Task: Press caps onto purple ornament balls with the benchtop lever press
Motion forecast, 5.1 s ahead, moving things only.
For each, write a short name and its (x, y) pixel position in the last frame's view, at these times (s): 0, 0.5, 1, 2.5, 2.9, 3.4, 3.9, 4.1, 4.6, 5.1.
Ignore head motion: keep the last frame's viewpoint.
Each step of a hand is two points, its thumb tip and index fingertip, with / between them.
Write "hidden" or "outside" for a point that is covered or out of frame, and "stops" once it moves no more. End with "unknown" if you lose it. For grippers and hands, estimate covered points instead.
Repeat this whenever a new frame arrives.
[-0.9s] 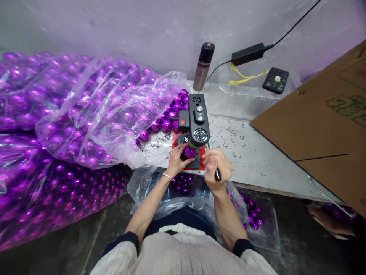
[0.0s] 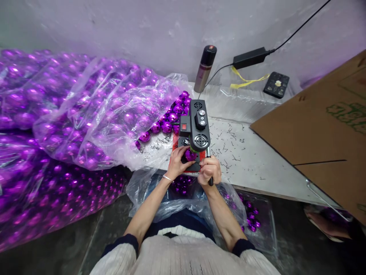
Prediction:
black-handled press lever: (210, 180) (219, 179) (217, 178) (219, 179) (220, 179) (212, 180) (205, 178) (214, 181) (216, 179) (217, 179)
shiny purple ornament ball: (190, 155) (191, 154) (186, 170) hidden hidden hidden hidden hidden hidden hidden
shiny purple ornament ball: (166, 128) (166, 128) (166, 128) (186, 151) (190, 154) (191, 154) (191, 154) (191, 155) (186, 198) hidden
shiny purple ornament ball: (156, 128) (156, 128) (156, 128) (156, 128) (156, 128) (156, 128) (156, 128) (156, 128) (156, 128) (163, 132)
left hand: (195, 161)/(190, 147) (195, 160)/(190, 146) (180, 159)/(172, 142) (190, 156)/(181, 145) (194, 160)/(188, 147) (195, 161)/(189, 147) (195, 161)/(188, 147) (195, 161)/(188, 148) (175, 156)/(165, 140) (167, 133)/(161, 125)
right hand: (207, 170)/(200, 171) (212, 162)/(204, 168) (212, 162)/(204, 169) (211, 161)/(205, 169) (212, 161)/(205, 168) (208, 169)/(200, 170) (205, 170)/(198, 171) (209, 166)/(202, 170) (208, 164)/(202, 170) (211, 162)/(204, 170)

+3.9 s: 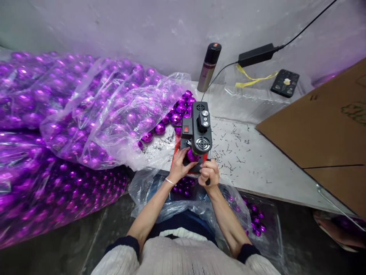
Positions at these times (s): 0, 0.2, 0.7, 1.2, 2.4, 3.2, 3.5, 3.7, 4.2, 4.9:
black-handled press lever: (208, 180) (216, 184) (218, 181) (220, 181) (224, 181) (214, 183) (213, 182) (208, 181) (223, 181) (225, 180)
shiny purple ornament ball: (193, 155) (193, 156) (187, 200) hidden hidden hidden hidden hidden hidden hidden
shiny purple ornament ball: (160, 128) (160, 128) (160, 128) (165, 132) (193, 154) (192, 154) (192, 154) (192, 155) (190, 174) hidden
shiny purple ornament ball: (178, 129) (178, 129) (178, 129) (178, 129) (178, 129) (178, 129) (178, 129) (178, 129) (178, 129) (176, 136)
left hand: (197, 162)/(191, 148) (197, 162)/(191, 148) (177, 156)/(167, 140) (169, 132)/(163, 125) (196, 160)/(190, 147) (196, 162)/(190, 147) (196, 161)/(190, 147) (196, 161)/(190, 148) (195, 185)/(185, 161) (178, 134)/(176, 129)
right hand: (207, 172)/(200, 172) (212, 168)/(204, 171) (211, 166)/(204, 171) (214, 164)/(206, 172) (215, 162)/(207, 170) (211, 171)/(202, 172) (211, 172)/(202, 171) (208, 172)/(200, 172) (216, 162)/(207, 170) (217, 161)/(208, 170)

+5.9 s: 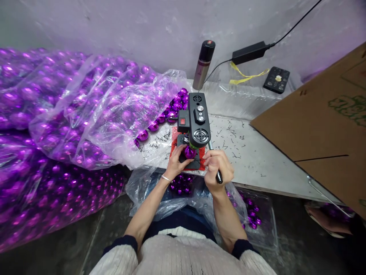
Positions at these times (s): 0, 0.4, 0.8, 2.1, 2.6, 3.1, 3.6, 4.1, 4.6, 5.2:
black-handled press lever: (218, 177) (211, 178) (209, 178) (215, 177) (220, 174) (222, 173) (223, 173) (216, 177) (210, 177) (219, 175)
shiny purple ornament ball: (153, 126) (153, 126) (153, 126) (163, 135) (168, 149) (175, 150) (189, 151) (189, 152) stops
left hand: (193, 160)/(187, 146) (193, 160)/(188, 146) (193, 159)/(187, 146) (162, 131)/(162, 126) (165, 142)/(169, 143) (178, 147)/(174, 144) (193, 157)/(186, 143) (194, 158)/(188, 144) stops
right hand: (210, 159)/(204, 167) (206, 167)/(199, 167) (206, 167)/(198, 168) (210, 160)/(202, 169) (212, 156)/(204, 165) (213, 155)/(204, 164) (214, 154)/(205, 163) (208, 161)/(201, 167) (206, 167)/(199, 167) (211, 158)/(203, 165)

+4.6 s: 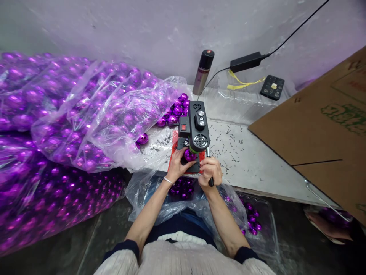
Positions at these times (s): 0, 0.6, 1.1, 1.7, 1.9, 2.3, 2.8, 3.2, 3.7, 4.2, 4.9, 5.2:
black-handled press lever: (210, 180) (219, 178) (216, 179) (216, 179) (219, 178) (219, 178) (218, 179) (218, 179) (211, 180) (211, 180) (222, 175) (218, 177)
shiny purple ornament ball: (190, 155) (191, 157) (185, 203) hidden hidden hidden hidden hidden hidden hidden hidden hidden
shiny purple ornament ball: (143, 139) (143, 139) (143, 140) (168, 148) (170, 151) (181, 156) (188, 157) (190, 155) (190, 155) (190, 155) (188, 167) (188, 192)
left hand: (195, 161)/(189, 148) (195, 163)/(188, 149) (155, 144)/(152, 136) (165, 141)/(170, 145) (166, 144)/(171, 147) (186, 159)/(179, 147) (193, 162)/(187, 148) (195, 162)/(189, 148) (195, 162)/(190, 149) (195, 162)/(190, 148) (194, 173)/(188, 156) (179, 147)/(169, 133)
right hand: (207, 170)/(199, 170) (211, 161)/(203, 168) (209, 163)/(203, 170) (210, 163)/(203, 170) (211, 161)/(203, 169) (211, 161)/(204, 168) (210, 161)/(203, 168) (210, 163)/(203, 169) (207, 169)/(199, 170) (207, 170)/(199, 171) (214, 157)/(206, 167) (211, 161)/(203, 169)

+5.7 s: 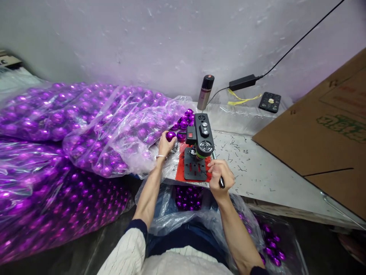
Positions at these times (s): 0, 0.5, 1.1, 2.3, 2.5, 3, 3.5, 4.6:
black-handled press lever: (221, 182) (228, 175) (226, 177) (217, 185) (216, 184) (226, 176) (222, 182) (223, 180)
shiny purple ornament ball: (170, 136) (186, 160) (196, 162) (197, 162) (196, 162) (194, 167) hidden hidden
shiny purple ornament ball: (181, 135) (181, 135) (181, 135) (181, 135) (181, 135) (181, 135) (178, 136) (186, 165)
left hand: (175, 137)/(170, 132) (187, 160)/(185, 155) (200, 169)/(194, 157) (200, 169)/(194, 157) (200, 169)/(194, 157) (197, 175)/(190, 161) (182, 141)/(175, 132) (185, 163)/(182, 157)
right hand: (215, 166)/(209, 175) (219, 158)/(212, 168) (218, 160)/(211, 168) (212, 175)/(205, 175) (211, 175)/(204, 175) (219, 160)/(212, 170) (216, 166)/(209, 174) (216, 165)/(209, 172)

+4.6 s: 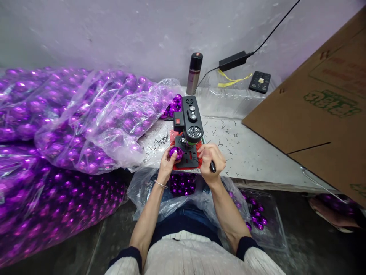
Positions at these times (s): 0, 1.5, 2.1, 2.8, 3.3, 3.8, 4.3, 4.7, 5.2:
black-handled press lever: (212, 166) (207, 170) (208, 170) (212, 169) (212, 168) (212, 168) (218, 160) (213, 169) (207, 171)
shiny purple ornament ball: (176, 154) (187, 151) (187, 151) hidden hidden hidden hidden hidden hidden
shiny purple ornament ball: hidden hidden hidden hidden (171, 120) (170, 147) (185, 151) stops
left hand: (176, 152)/(173, 146) (193, 157)/(185, 145) (192, 156)/(185, 145) (171, 128)/(170, 123) (175, 120)/(173, 119) (169, 147)/(169, 144) (191, 157)/(185, 144) stops
right hand: (205, 151)/(199, 159) (203, 160)/(196, 162) (205, 156)/(198, 161) (206, 154)/(199, 162) (206, 154)/(199, 162) (205, 153)/(198, 161) (208, 145)/(201, 155) (204, 154)/(199, 160) (202, 162)/(196, 163)

